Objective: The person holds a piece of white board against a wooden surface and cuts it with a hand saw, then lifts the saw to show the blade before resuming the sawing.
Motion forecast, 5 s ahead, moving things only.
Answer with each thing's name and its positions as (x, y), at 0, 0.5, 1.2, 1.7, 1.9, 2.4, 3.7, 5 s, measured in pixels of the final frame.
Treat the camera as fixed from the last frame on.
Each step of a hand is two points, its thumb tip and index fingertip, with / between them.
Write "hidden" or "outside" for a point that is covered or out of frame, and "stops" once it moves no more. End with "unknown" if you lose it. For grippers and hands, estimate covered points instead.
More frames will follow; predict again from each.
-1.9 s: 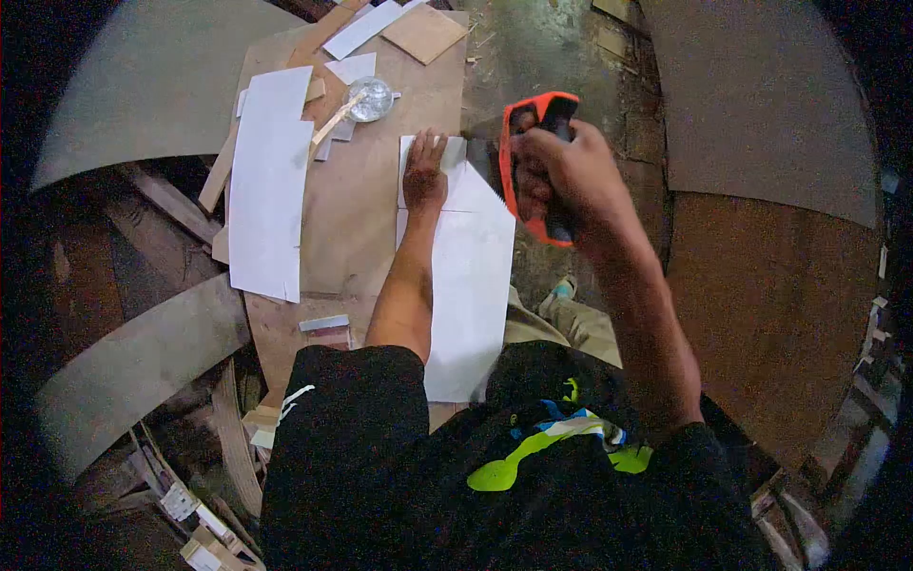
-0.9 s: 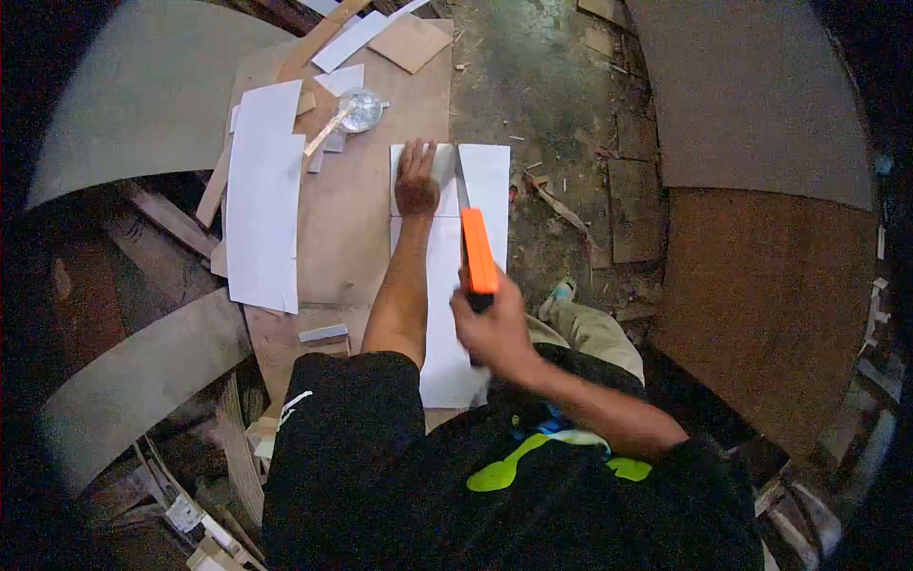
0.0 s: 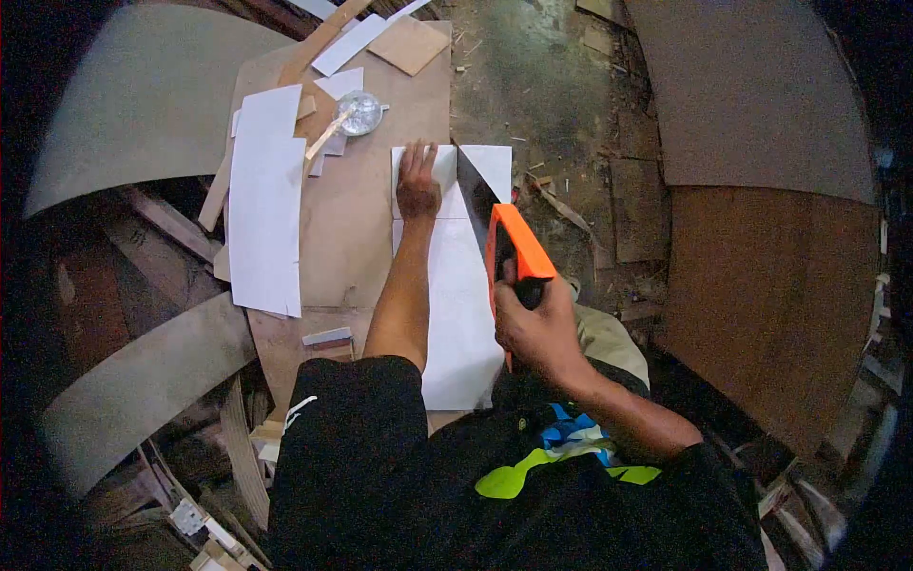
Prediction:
hand saw with orange handle: (498, 231) (497, 243) (507, 245) (483, 225) (499, 246) (475, 231) (468, 206) (462, 181)
right hand: (494, 290)/(501, 279) (485, 321)/(506, 305) (501, 330)/(506, 305) (465, 305)/(474, 280) (487, 349)/(498, 326) (457, 312)/(467, 296) (456, 253)/(460, 244) (454, 214)/(462, 213)

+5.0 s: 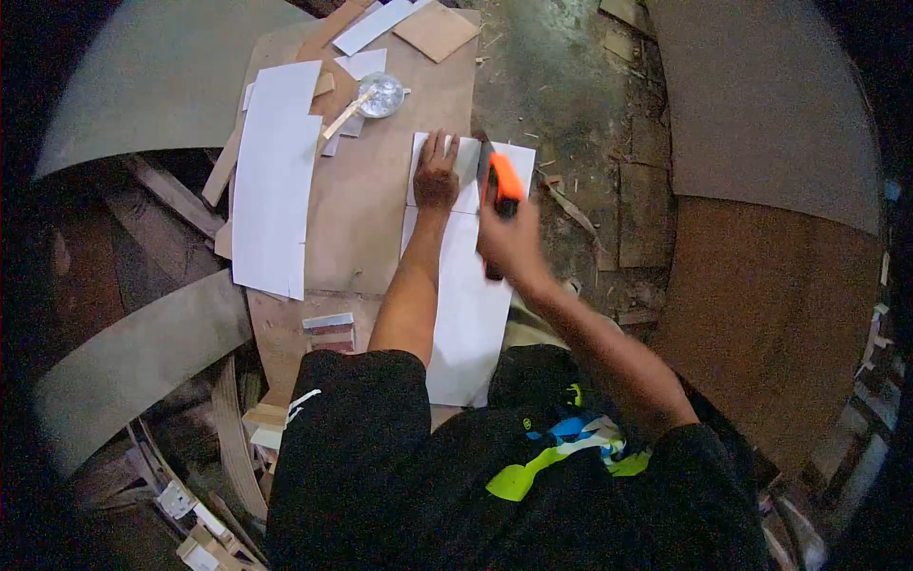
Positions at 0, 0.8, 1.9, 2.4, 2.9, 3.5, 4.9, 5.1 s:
hand saw with orange handle: (492, 174) (505, 166) (499, 191) (516, 174) (495, 198) (493, 193) (633, 205) (652, 200)
right hand: (481, 206)/(489, 207) (513, 149)/(519, 161) (494, 230)/(496, 246) (526, 162)/(529, 177) (482, 274)/(486, 286) (476, 284)/(477, 293) (644, 257)/(642, 258) (704, 278)/(689, 280)

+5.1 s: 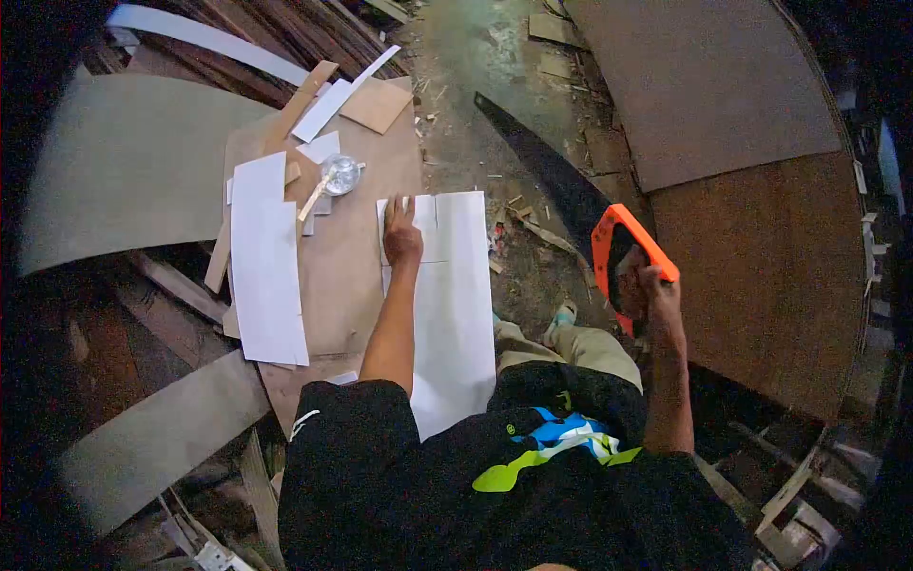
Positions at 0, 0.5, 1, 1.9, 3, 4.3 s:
hand saw with orange handle: (578, 207) (521, 216) (508, 222) (498, 226) (524, 246) (481, 252)
right hand: (646, 259)/(636, 267) (674, 276)/(654, 278) (657, 274)/(642, 296) (636, 272)/(628, 299) (638, 275)/(630, 305) (497, 278)/(501, 295)

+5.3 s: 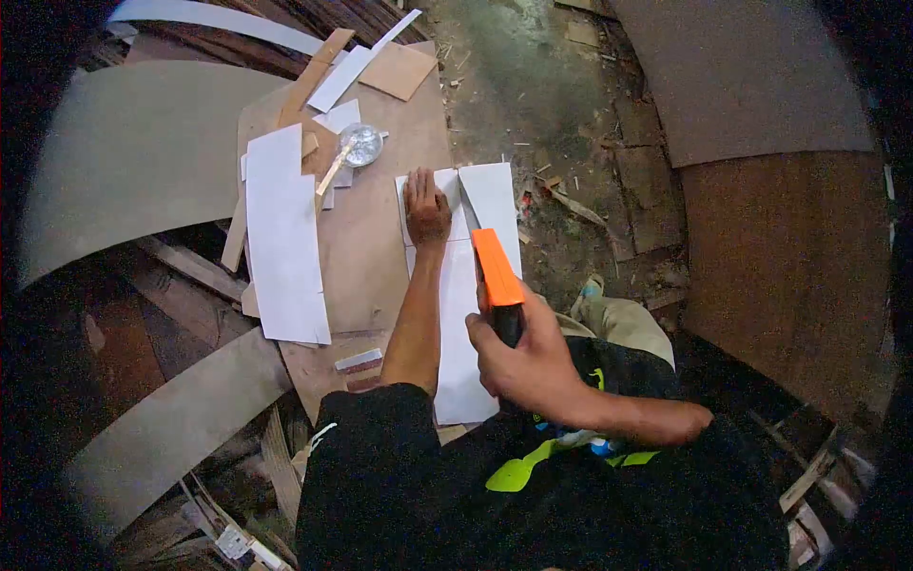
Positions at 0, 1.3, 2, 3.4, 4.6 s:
hand saw with orange handle: (488, 250) (467, 164) (491, 243) (464, 197) (475, 217)
right hand: (465, 319)/(474, 299) (451, 162)/(457, 166) (485, 308)/(492, 291) (455, 211)/(459, 212) (469, 253)/(478, 252)

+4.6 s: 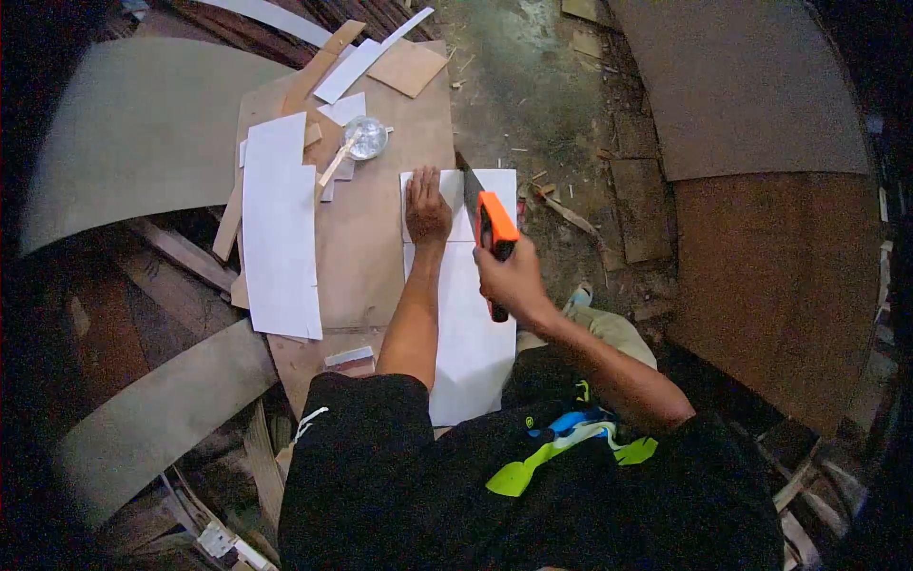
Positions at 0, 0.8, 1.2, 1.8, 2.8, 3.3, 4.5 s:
hand saw with orange handle: (484, 214) (515, 290) (475, 216) (477, 206) (523, 264) (536, 264) (469, 186)
right hand: (476, 250)/(485, 249) (505, 365)/(510, 342) (461, 249)/(466, 243) (469, 232)/(473, 242) (530, 317)/(535, 301) (541, 308)/(549, 294) (461, 195)/(467, 197)

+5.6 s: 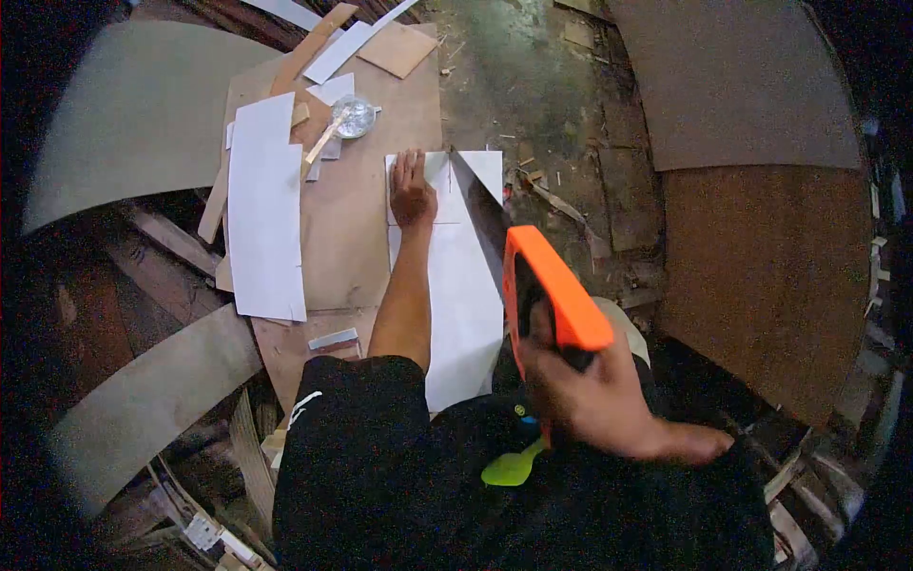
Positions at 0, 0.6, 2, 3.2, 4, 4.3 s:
hand saw with orange handle: (519, 264) (464, 195) (493, 212) (454, 171) (457, 152) (457, 177)
right hand: (521, 355)/(528, 331) (461, 232)/(470, 229) (494, 265)/(504, 250) (444, 195)/(450, 199) (438, 123)/(446, 125) (447, 204)/(450, 204)

